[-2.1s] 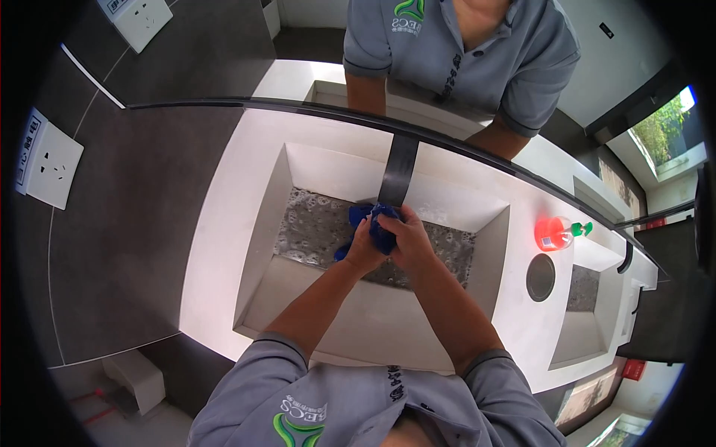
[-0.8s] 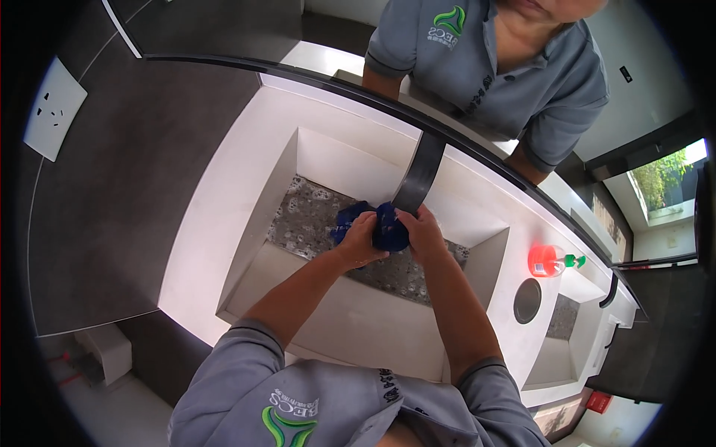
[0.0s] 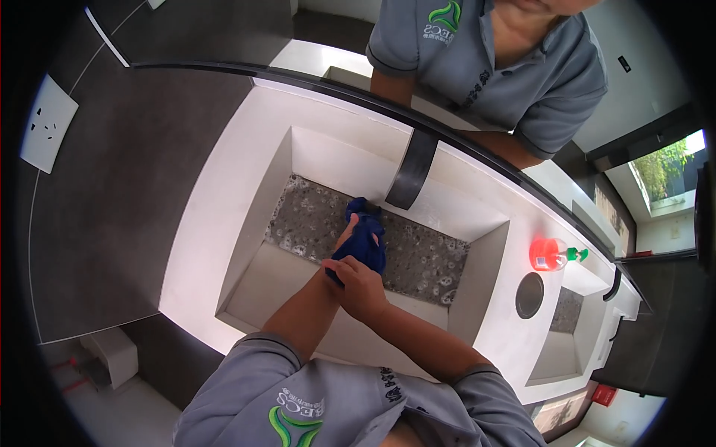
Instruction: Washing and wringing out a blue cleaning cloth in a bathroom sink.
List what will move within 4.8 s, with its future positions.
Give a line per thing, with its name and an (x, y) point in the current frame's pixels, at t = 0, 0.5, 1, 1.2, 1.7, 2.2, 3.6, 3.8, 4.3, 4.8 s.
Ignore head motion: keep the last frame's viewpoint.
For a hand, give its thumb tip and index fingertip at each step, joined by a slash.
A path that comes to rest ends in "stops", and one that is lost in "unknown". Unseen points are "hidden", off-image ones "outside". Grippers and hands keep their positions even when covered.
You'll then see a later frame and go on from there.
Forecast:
blue cleaning cloth: (364, 240) (363, 234) (380, 227) (371, 213) (357, 242) (367, 261) (395, 235) (377, 227) (361, 219) (366, 228)
left hand: (347, 214)/(374, 220) (346, 214)/(374, 222) (357, 224)/(370, 227) (343, 228)/(351, 232) (334, 218)/(371, 220) (381, 208)/(400, 220) (386, 211)/(386, 198) (371, 207)/(368, 190) (351, 211)/(365, 204) (329, 203)/(336, 201)
right hand: (335, 272)/(336, 262) (336, 255)/(347, 254) (398, 197)/(403, 198) (390, 194)/(397, 190) (345, 281)/(340, 261) (355, 249)/(357, 245) (402, 196)/(401, 196) (388, 214)/(394, 204) (354, 221)/(367, 220) (392, 215)/(396, 204)

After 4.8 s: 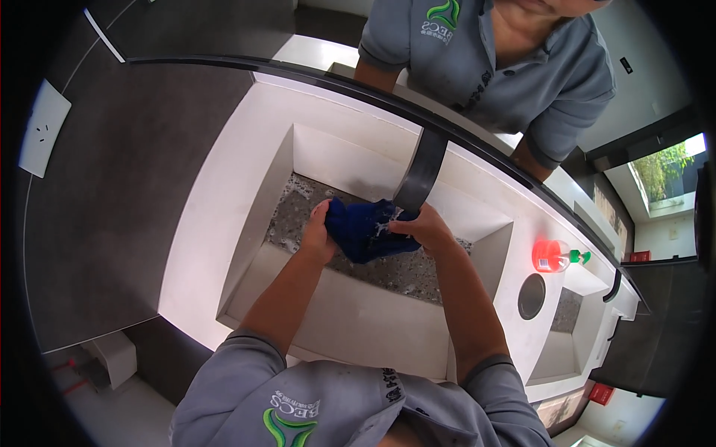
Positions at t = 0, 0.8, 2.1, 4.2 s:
blue cleaning cloth: (367, 229) (383, 211) (385, 230) (388, 228)
left hand: (329, 203)/(336, 202) (399, 226)/(380, 184) (339, 235)/(341, 214) (350, 235)/(350, 219)
right hand: (394, 216)/(398, 205) (393, 214)/(393, 193) (434, 232)/(433, 219) (412, 212)/(421, 187)

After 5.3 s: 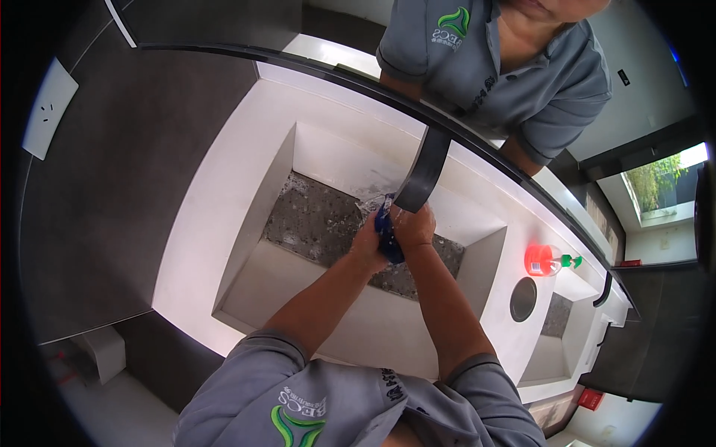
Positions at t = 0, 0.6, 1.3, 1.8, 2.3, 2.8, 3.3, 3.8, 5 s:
blue cleaning cloth: (386, 231) (363, 213) (393, 237) (412, 277) (430, 286) (454, 285) (430, 301) (392, 297) (366, 273)
left hand: (376, 211)/(393, 210) (338, 234)/(330, 215) (375, 261)/(367, 213) (408, 310)/(414, 268) (399, 325)/(419, 285) (398, 314)/(410, 286) (383, 322)/(400, 292) (405, 304)/(432, 280) (366, 239)/(377, 238)
right hand: (396, 213)/(404, 197) (389, 218)/(388, 197) (421, 250)/(414, 222) (444, 287)/(438, 254) (480, 305)/(491, 270) (516, 302)/(534, 265) (472, 314)/(478, 294) (388, 325)/(379, 293) (356, 311)/(385, 258)

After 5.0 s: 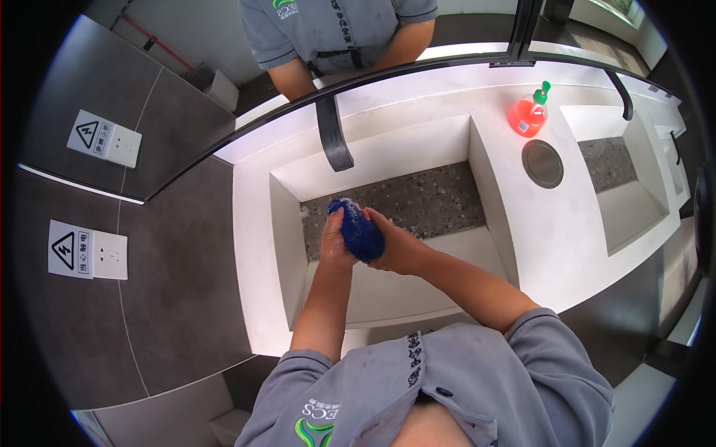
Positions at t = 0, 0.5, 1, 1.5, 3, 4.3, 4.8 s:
blue cleaning cloth: (359, 231) (366, 235) (384, 232) (374, 256) (386, 233) (404, 220) (364, 260)
left hand: (338, 208)/(353, 203) (355, 215)/(360, 218) (350, 221)/(351, 210) (364, 224)/(366, 220) (385, 239)/(376, 228) (367, 219)/(374, 220) (364, 226)/(377, 227)
right hand: (370, 263)/(368, 212) (382, 261)/(372, 219) (389, 250)/(378, 242) (383, 272)/(371, 274) (403, 231)/(400, 220) (411, 202)/(420, 184) (366, 273)/(363, 267)

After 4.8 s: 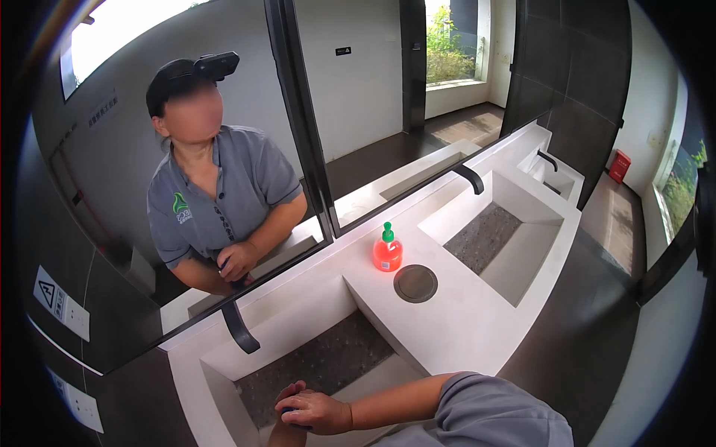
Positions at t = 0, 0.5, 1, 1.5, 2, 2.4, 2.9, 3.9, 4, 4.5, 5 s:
blue cleaning cloth: (291, 415) (314, 414) (332, 413) (316, 403) (296, 389) (296, 384) (290, 394) (294, 411) stops
left hand: (282, 391)/(293, 389) (323, 410)/(324, 407) (340, 420)/(342, 413) (328, 407)/(330, 400) (263, 401)/(281, 376) (276, 404)/(278, 377) (265, 395)/(291, 377) (277, 411)/(274, 387) (281, 407)/(276, 385) (284, 406)/(275, 387) (293, 409)/(278, 391)
right hand: (294, 422)/(287, 418) outside outside (331, 446)/(319, 442) (289, 375)/(289, 365) (296, 360)/(300, 351) (284, 390)/(283, 376) (310, 415)/(283, 407) (309, 421)/(280, 400) (309, 424)/(282, 376) (312, 428)/(301, 411)

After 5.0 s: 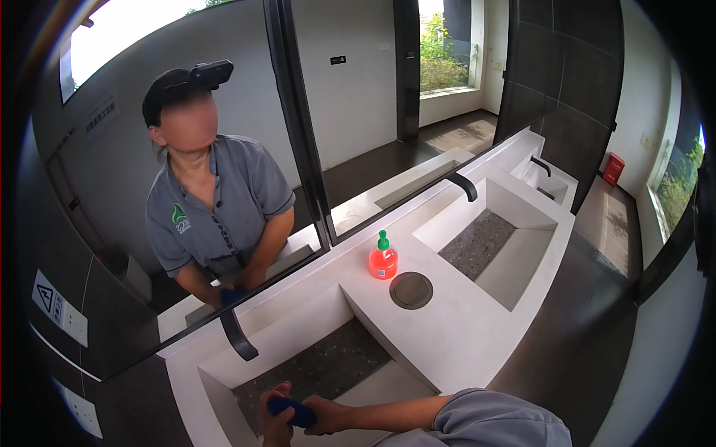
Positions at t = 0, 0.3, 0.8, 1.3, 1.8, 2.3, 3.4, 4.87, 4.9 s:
blue cleaning cloth: (292, 411) (290, 408) (291, 398) (291, 396) (289, 401) (272, 413) (314, 397) (309, 406) (309, 406)
left hand: (294, 413)/(280, 394) (278, 405)/(268, 389) (287, 391)/(277, 380) (281, 386)/(282, 380) (283, 391)/(278, 381) (229, 397)/(244, 356) (310, 383)/(303, 380) (306, 407)/(304, 397) (306, 407)/(303, 397)
right hand: (313, 432)/(302, 415) (302, 426)/(292, 403) (298, 415)/(293, 394) (299, 409)/(293, 390) (300, 418)/(297, 401) (287, 426)/(280, 436) (319, 415)/(321, 409) (320, 416)/(315, 395) (319, 417)/(315, 395)

